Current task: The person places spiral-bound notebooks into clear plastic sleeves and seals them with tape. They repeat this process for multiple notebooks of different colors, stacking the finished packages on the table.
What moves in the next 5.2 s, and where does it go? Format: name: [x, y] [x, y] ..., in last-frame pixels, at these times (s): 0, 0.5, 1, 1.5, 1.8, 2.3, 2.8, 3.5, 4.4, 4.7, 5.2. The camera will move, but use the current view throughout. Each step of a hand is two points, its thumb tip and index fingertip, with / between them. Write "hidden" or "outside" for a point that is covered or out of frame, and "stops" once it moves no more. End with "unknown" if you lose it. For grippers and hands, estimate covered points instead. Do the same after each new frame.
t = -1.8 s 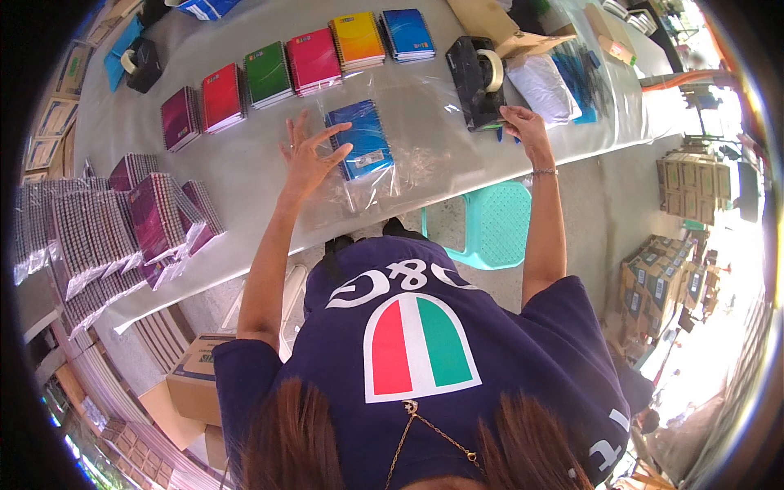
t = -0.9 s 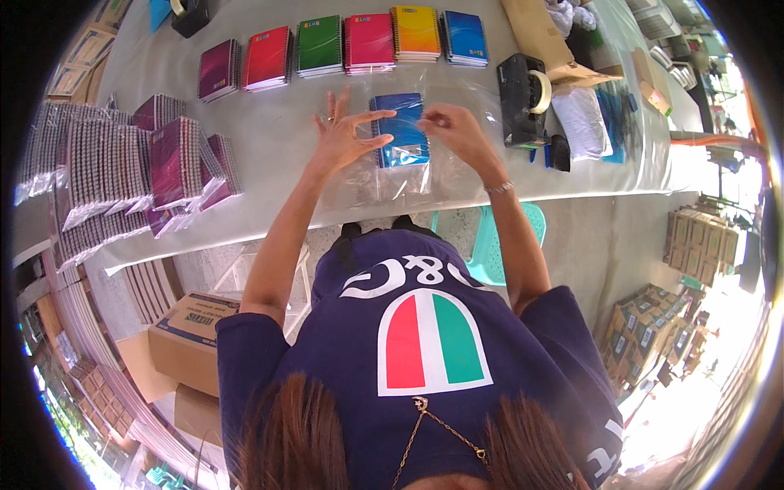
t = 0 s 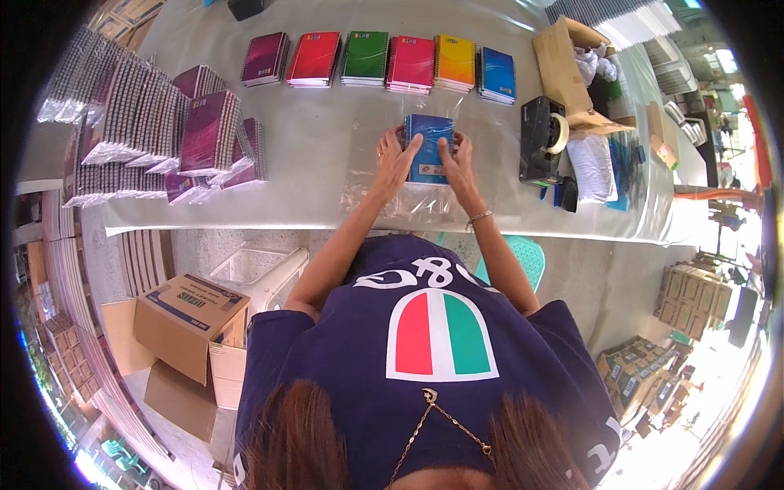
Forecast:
plastic-wrapped bundle of spiral notebooks: [429, 149] [424, 147] [412, 152] stops
left hand: [417, 140]/[400, 126] [419, 171]/[406, 115] [399, 178]/[400, 159] [401, 186]/[382, 135] [406, 180]/[367, 141] [404, 171]/[402, 154] [404, 142]/[399, 118] [401, 144]/[407, 140] [398, 164]/[409, 152] [395, 167]/[405, 163] [389, 164]/[395, 165]
right hand: [444, 136]/[454, 134] [423, 178]/[438, 125] [451, 161]/[453, 145] [473, 153]/[482, 134] [436, 192]/[456, 150] [421, 178]/[423, 152] [422, 144]/[424, 122] [412, 168]/[411, 139] [410, 170]/[413, 154] [546, 166]/[554, 163] [551, 173]/[547, 173]

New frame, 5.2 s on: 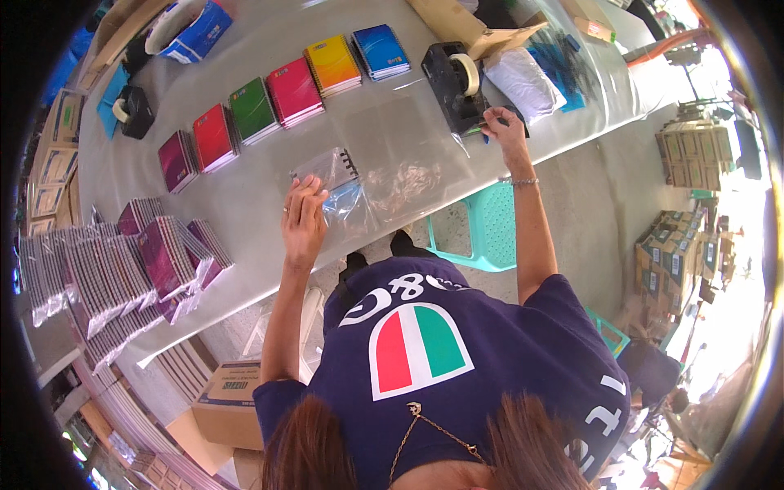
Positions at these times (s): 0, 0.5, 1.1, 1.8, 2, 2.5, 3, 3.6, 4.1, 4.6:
plastic-wrapped bundle of spiral notebooks: [328, 179] [330, 179] [327, 176] [331, 176] [334, 176] [323, 155] [338, 170] [331, 181] stops
left hand: [319, 197]/[323, 196] [324, 199]/[329, 196] [329, 197]/[333, 198] [325, 211]/[331, 159] [333, 210]/[329, 159] [319, 175]/[280, 126] [354, 191]/[308, 158] [325, 197]/[326, 184] [288, 156]/[288, 136] [269, 202]/[249, 163]
right hand: [484, 111]/[482, 113] [501, 147]/[502, 150] [337, 184]/[343, 195] [336, 188]/[345, 195] [343, 191]/[357, 200] [335, 195]/[328, 169] [352, 187]/[347, 133] [362, 169]/[356, 157] [341, 126]/[323, 111] [378, 112]/[360, 91]

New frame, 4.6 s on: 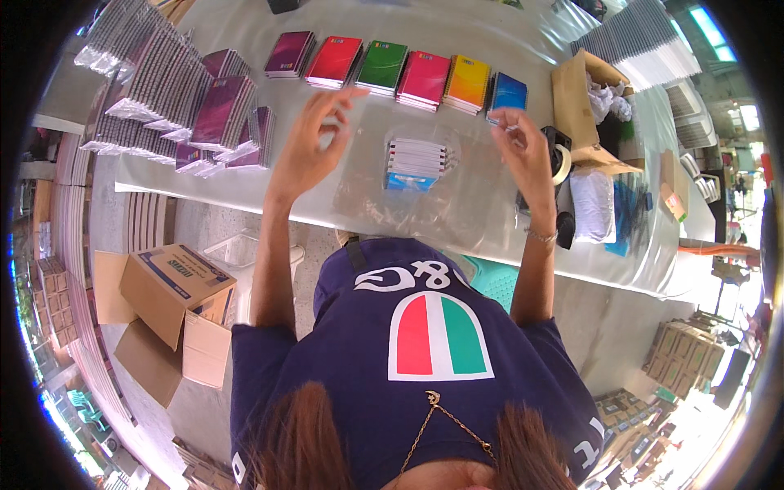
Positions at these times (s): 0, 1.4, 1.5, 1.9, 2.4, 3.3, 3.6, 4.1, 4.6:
left hand: [353, 140]/[366, 97] [408, 144]/[404, 127] [411, 147]/[410, 131] [408, 150]/[413, 141] [406, 179]/[416, 164] [404, 178]/[410, 176] [405, 179]/[410, 179] [405, 185]/[414, 181] [409, 187]/[420, 180]
right hand: [484, 143]/[483, 117] [426, 149]/[424, 139] [426, 149]/[420, 142] [423, 162]/[420, 145] [417, 181]/[419, 167] [555, 210]/[549, 213] [545, 230]/[542, 232] [439, 179]/[435, 192] [427, 172]/[424, 188]

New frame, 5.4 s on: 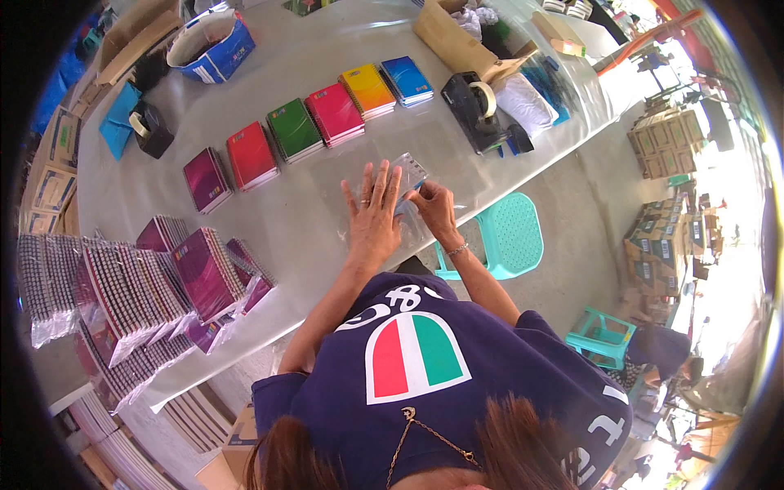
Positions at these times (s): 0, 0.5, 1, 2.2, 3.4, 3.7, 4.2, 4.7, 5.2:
plastic-wrapped bundle of spiral notebooks: [399, 183] [402, 183] [276, 213] [181, 287] stops
clear plastic sheet: hidden hidden [392, 190] [392, 190] [402, 189] [400, 193] [399, 197] [401, 214] [398, 203]
left hand: [397, 217]/[398, 169] [409, 204]/[397, 161] [281, 270]/[255, 231] [421, 181]/[414, 168] [378, 219]/[350, 198] [380, 231]/[350, 211] [383, 212]/[367, 192] [361, 243]/[361, 240] [372, 247]/[350, 218]
right hand: [402, 196]/[424, 200] [413, 195]/[420, 151] [455, 164]/[448, 156] [434, 151]/[433, 124] [434, 162]/[435, 141] [423, 177]/[424, 153] [425, 181]/[422, 158] [437, 173]/[445, 151] [428, 179]/[431, 153]

